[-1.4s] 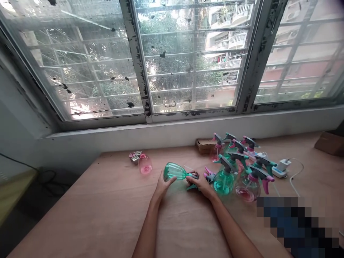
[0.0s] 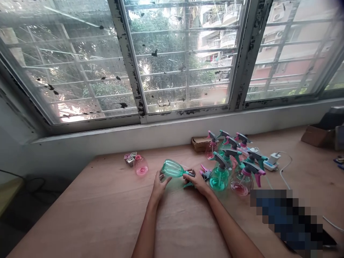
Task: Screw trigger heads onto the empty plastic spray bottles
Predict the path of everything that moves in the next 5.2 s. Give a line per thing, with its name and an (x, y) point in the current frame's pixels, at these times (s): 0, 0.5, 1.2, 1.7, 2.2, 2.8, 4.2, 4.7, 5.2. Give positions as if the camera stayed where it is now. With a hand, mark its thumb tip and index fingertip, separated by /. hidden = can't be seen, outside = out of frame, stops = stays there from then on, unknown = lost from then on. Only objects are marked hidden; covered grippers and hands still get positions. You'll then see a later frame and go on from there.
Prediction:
green translucent spray bottle: (173, 169) (173, 169) (172, 170) (173, 172) (173, 170) (173, 171) (165, 169) (178, 169) (193, 160)
grey and teal trigger head: (190, 176) (191, 176) (190, 176) (191, 176) (192, 175) (191, 176) (184, 172) (198, 167) (193, 162)
left hand: (171, 177)/(166, 168) (171, 177)/(166, 168) (169, 174)/(164, 169) (168, 175)/(165, 171) (169, 174)/(166, 171) (167, 173)/(166, 172) (159, 171)/(165, 169) (179, 179)/(177, 170) (163, 174)/(158, 166)
right hand: (184, 175)/(185, 173) (184, 174)/(185, 173) (184, 173)/(185, 176) (185, 172)/(185, 177) (185, 171)/(185, 176) (186, 172)/(186, 175) (196, 176)/(181, 171) (177, 177)/(186, 163) (192, 165)/(198, 156)

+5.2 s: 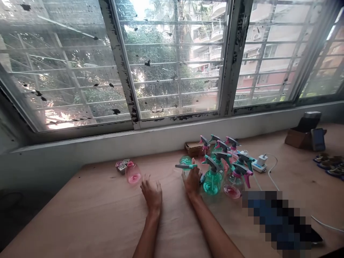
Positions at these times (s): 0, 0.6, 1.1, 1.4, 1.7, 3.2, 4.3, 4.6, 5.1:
green translucent spray bottle: (186, 164) (188, 164) (187, 164) (195, 162) stops
grey and teal trigger head: (186, 166) (191, 153) (190, 151) (198, 149) stops
pink translucent spray bottle: (133, 173) (133, 172) (135, 171) (138, 172) (139, 173) (146, 172) (155, 173) (160, 179) (164, 179)
grey and pink trigger head: (202, 178) (202, 178) (202, 178) (204, 181) (202, 188) (183, 172) (178, 177) (182, 180) (183, 179)
left hand: (157, 181)/(151, 173) (140, 174)/(122, 172) (141, 174)/(125, 173) (142, 174)/(130, 172) (142, 174)/(130, 173) (148, 173)/(143, 166) (151, 180)/(153, 166) (158, 188)/(156, 173) (159, 182)/(155, 176)
right hand: (186, 170)/(192, 160) (186, 167)/(196, 159) (184, 167)/(195, 159) (191, 168)/(197, 159) (190, 173)/(198, 164) (177, 163)/(182, 161) (171, 175)/(182, 166) (175, 180)/(186, 170) (175, 180)/(177, 177)

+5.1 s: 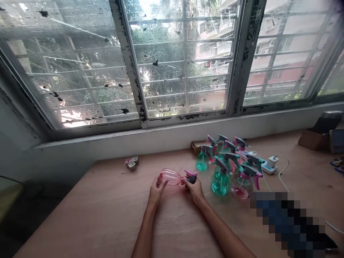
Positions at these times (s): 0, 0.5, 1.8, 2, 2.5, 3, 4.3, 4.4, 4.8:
left hand: (166, 180)/(162, 174) (162, 178)/(161, 176) (171, 186)/(163, 173) (172, 187)/(164, 174) (169, 184)/(163, 175) (172, 188)/(163, 174) (168, 181)/(166, 177) stops
right hand: (182, 178)/(184, 175) (182, 181)/(182, 181) (184, 179)/(186, 180) (185, 178)/(186, 180) (183, 179)/(185, 180) (184, 178)/(186, 180) (181, 184)/(184, 186) (181, 185)/(185, 187) (184, 180)/(185, 181)

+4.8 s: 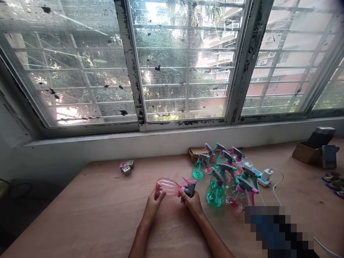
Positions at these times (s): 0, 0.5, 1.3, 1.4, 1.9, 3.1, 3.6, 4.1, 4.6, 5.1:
left hand: (165, 191)/(162, 184) (168, 194)/(163, 184) stops

